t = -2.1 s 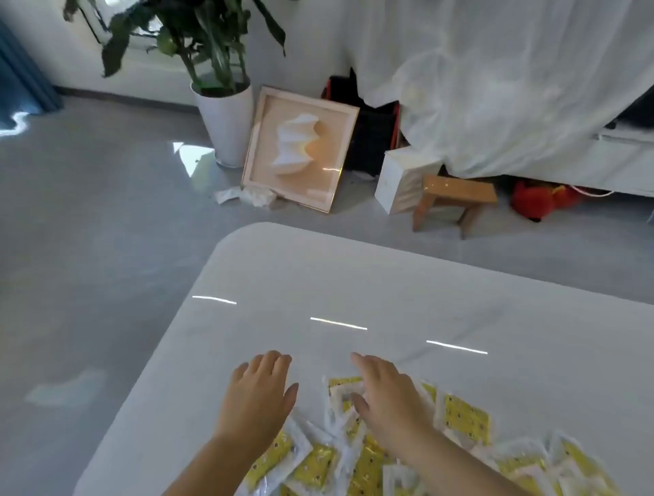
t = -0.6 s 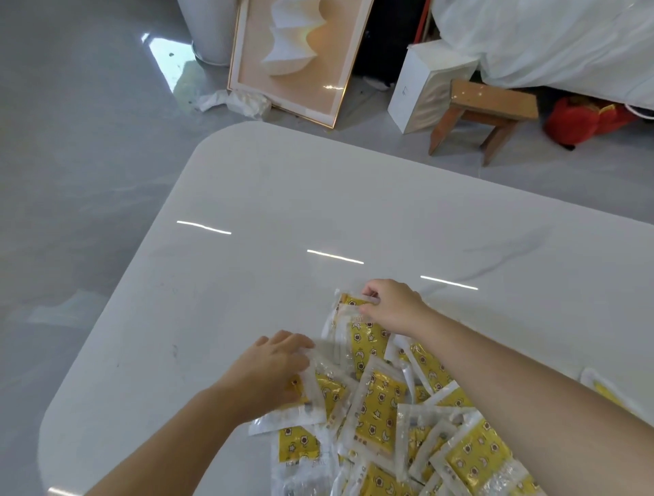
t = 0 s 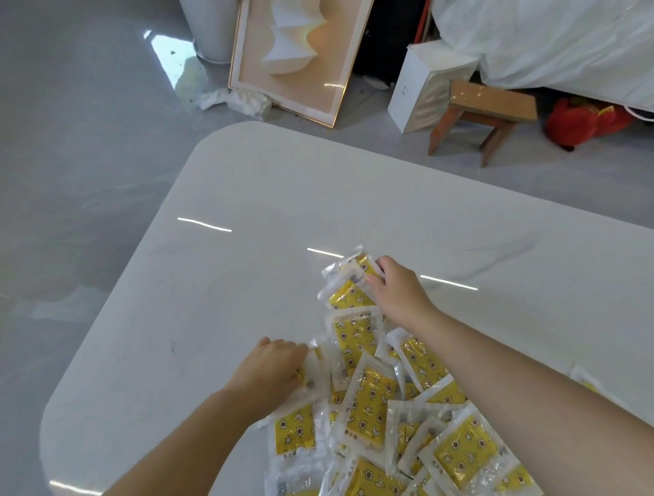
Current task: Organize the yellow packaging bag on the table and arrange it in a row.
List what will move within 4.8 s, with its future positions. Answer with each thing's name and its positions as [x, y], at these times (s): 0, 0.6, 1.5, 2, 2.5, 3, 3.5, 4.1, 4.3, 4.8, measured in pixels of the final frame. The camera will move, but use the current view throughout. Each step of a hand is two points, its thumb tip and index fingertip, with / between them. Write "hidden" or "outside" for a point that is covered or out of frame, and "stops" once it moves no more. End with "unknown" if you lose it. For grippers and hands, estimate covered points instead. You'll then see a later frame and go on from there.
bunch of yellow packets: [305, 376] [280, 236] [325, 189] [321, 184] [321, 184] [321, 184] [321, 184] [321, 184] [321, 184] hidden
bunch of yellow packets: [350, 283] [350, 221] [368, 191] [368, 190] [368, 190] [368, 190] [368, 190] [368, 190] [368, 190] hidden
bunch of yellow packets: hidden [338, 360] [338, 360] [338, 360] [330, 346] [240, 361] [278, 413] [274, 326] [298, 243] [335, 182]
bunch of yellow packets: hidden hidden hidden hidden [426, 352] [400, 345] [377, 409] [359, 309] [389, 225] [399, 187]
left hand: [299, 364]/[300, 368] [281, 218]/[277, 212] [326, 171]/[306, 146] [351, 330]/[354, 292] [339, 348]/[329, 336] [258, 353]/[246, 369] [281, 404]/[272, 417] [290, 303]/[281, 308] [311, 219]/[302, 221] [344, 165]/[328, 172]
right hand: [368, 272]/[372, 276] [366, 211]/[364, 210] [390, 188]/[400, 183] [390, 304]/[383, 281] [419, 360]/[413, 327] [390, 348]/[410, 339] [368, 405]/[366, 378] [361, 300]/[379, 297] [399, 215]/[402, 226] [427, 188]/[428, 212]

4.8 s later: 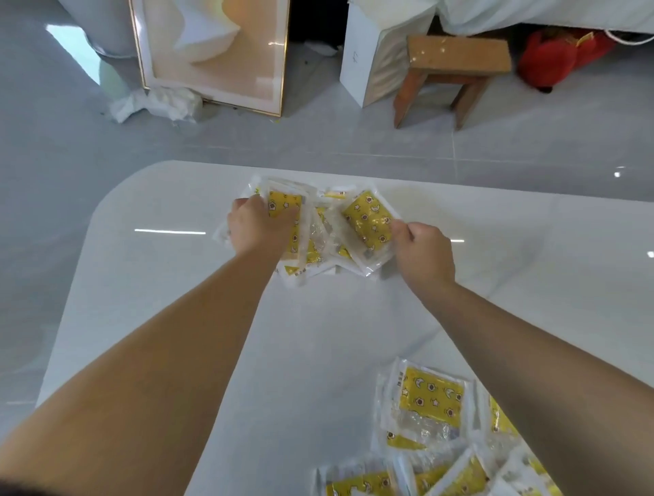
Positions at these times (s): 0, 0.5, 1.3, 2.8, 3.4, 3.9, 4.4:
bunch of yellow packets: hidden hidden [393, 443] [332, 324] [325, 226] [324, 240] [324, 240]
bunch of yellow packets: [430, 399] [430, 399] [431, 403] [411, 315] [408, 239] [419, 238] [419, 238]
bunch of yellow packets: hidden hidden hidden [513, 413] [513, 413] [513, 413] [493, 422]
left hand: [291, 206]/[273, 218] [352, 333]/[342, 316] [358, 412]/[365, 422] [312, 329]/[302, 319] [280, 198]/[277, 215] [345, 275]/[334, 252] [441, 448]/[414, 428]
right hand: [401, 219]/[407, 251] [419, 318]/[427, 326] [426, 425]/[431, 400] [408, 315]/[411, 300] [418, 233]/[423, 237] [453, 280]/[459, 253] [488, 427]/[467, 399]

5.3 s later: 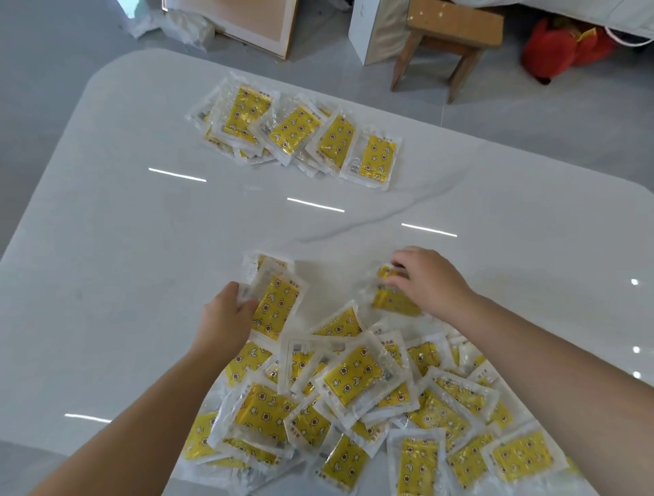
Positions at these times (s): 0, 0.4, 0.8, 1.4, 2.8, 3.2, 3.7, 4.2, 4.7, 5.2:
bunch of yellow packets: [273, 299] [247, 300] [287, 225] [297, 119] [291, 127] stops
bunch of yellow packets: [394, 291] [330, 288] [353, 225] [363, 140] [332, 148] stops
bunch of yellow packets: [246, 361] [246, 361] [246, 361] [246, 361] [246, 361] [258, 357] [258, 353] [237, 323] [237, 313] [240, 313]
bunch of yellow packets: hidden hidden hidden hidden hidden [293, 356] [300, 321] [295, 293] [318, 321] [303, 325]
left hand: [250, 296]/[246, 308] [223, 296]/[221, 305] [273, 222]/[265, 223] [288, 112]/[277, 111] [263, 311]/[257, 303] [268, 359]/[252, 346] [242, 324]/[239, 332] [225, 306]/[214, 304] [220, 304]/[212, 309] [221, 307]/[213, 309]
right hand: [383, 279]/[400, 280] [333, 258]/[342, 263] [355, 208]/[355, 202] [375, 124]/[375, 126] [316, 303]/[301, 282] [296, 346]/[304, 338] [310, 299]/[324, 301] [309, 276]/[313, 265] [327, 295]/[328, 284] [325, 298]/[324, 305]

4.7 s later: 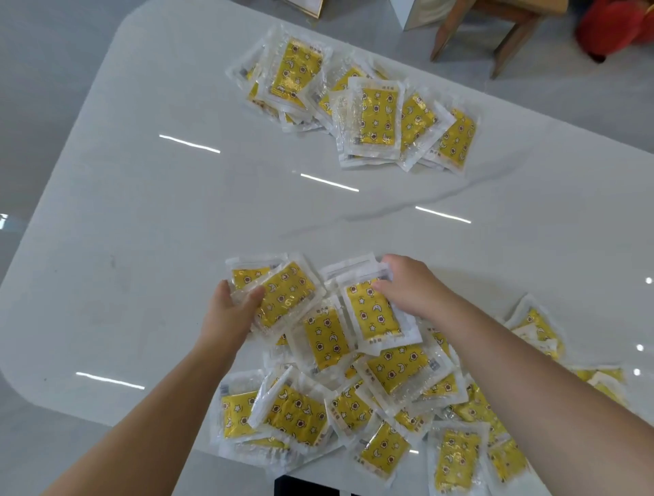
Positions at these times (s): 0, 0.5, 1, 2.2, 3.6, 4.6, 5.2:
bunch of yellow packets: [276, 291] [278, 292] [298, 249] [425, 120] [422, 130] stops
bunch of yellow packets: [371, 307] [361, 312] [384, 273] [467, 139] [477, 137] stops
bunch of yellow packets: hidden hidden hidden hidden [369, 282] [390, 303] [371, 306]
bunch of yellow packets: hidden hidden hidden hidden [419, 329] [466, 293] [447, 339]
left hand: [263, 282]/[252, 286] [262, 285]/[252, 286] [285, 243]/[279, 235] [439, 111]/[435, 97] [391, 284]/[375, 277] [406, 284]/[396, 292] [392, 287]/[380, 298]
right hand: [375, 279]/[374, 267] [374, 283]/[375, 290] [401, 248]/[411, 252] [513, 139]/[514, 115] [444, 306]/[469, 318] [475, 278]/[478, 290] [460, 328]/[461, 333]

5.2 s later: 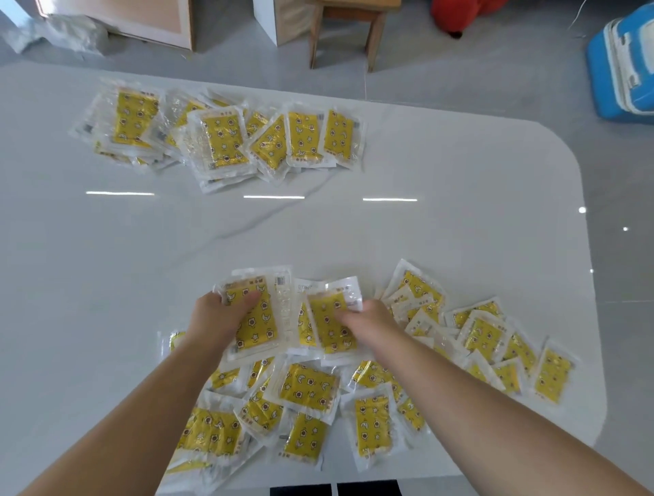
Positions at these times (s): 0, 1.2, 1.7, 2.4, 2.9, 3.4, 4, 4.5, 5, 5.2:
bunch of yellow packets: [253, 311] [265, 226] [306, 129] [307, 134] [307, 134] [307, 134] [307, 134] hidden hidden hidden
bunch of yellow packets: [329, 320] [351, 207] [373, 144] [386, 149] stops
bunch of yellow packets: [225, 361] [225, 361] [225, 361] [225, 361] [226, 354] [224, 337] [224, 267] [219, 133] [214, 124] [214, 127]
bunch of yellow packets: hidden [318, 312] [318, 312] [318, 312] [313, 311] [292, 313] [281, 246] [282, 130] [316, 133] [356, 138]
left hand: [258, 290]/[249, 302] [270, 201]/[262, 214] [311, 100]/[288, 101] [301, 237]/[297, 223] [232, 361]/[217, 312] [214, 342]/[193, 344] [231, 229]/[225, 245] [210, 124]/[205, 119] [212, 132]/[203, 113] [225, 143]/[220, 128]
right hand: [333, 308]/[343, 311] [362, 197]/[365, 194] [391, 136]/[389, 137] [387, 223]/[381, 198] [313, 303]/[342, 286] [297, 302]/[309, 306] [284, 238]/[287, 241] [290, 121]/[297, 133] [330, 107]/[340, 126] [370, 111]/[366, 128]

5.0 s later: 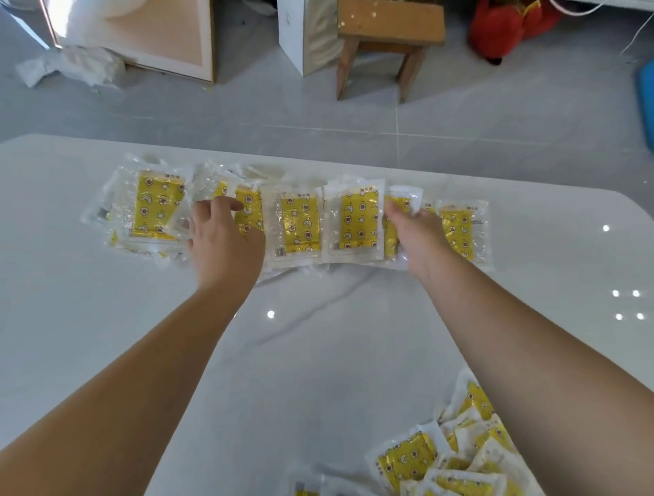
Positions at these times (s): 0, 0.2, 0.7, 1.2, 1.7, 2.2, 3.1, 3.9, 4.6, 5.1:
bunch of yellow packets: [368, 220] [414, 224] [418, 229] [418, 229] [418, 229] [418, 229] [418, 229] [418, 229] hidden hidden
bunch of yellow packets: outside outside outside outside outside [196, 449] [257, 435] [303, 342] [318, 189] [231, 206]
yellow packet with clear border: outside outside outside outside outside outside outside [410, 414] [395, 227] [398, 229]
yellow packet with clear border: hidden hidden outside outside outside [346, 417] [363, 423] [299, 438] stops
yellow packet with clear border: hidden hidden hidden hidden hidden [247, 471] [241, 488] stops
left hand: [249, 229]/[238, 204] [265, 244]/[258, 225] [275, 420]/[278, 402] outside outside [194, 464]/[179, 458] [248, 461]/[263, 437] [299, 355]/[306, 344] [313, 190]/[303, 194] [220, 205]/[214, 216]
right hand: [388, 195]/[397, 214] [434, 196]/[428, 215] [396, 329]/[393, 310] outside/[310, 466] outside [364, 458]/[372, 472] [393, 483]/[389, 457] [415, 389]/[406, 364] [411, 204]/[411, 179] [329, 252]/[314, 218]

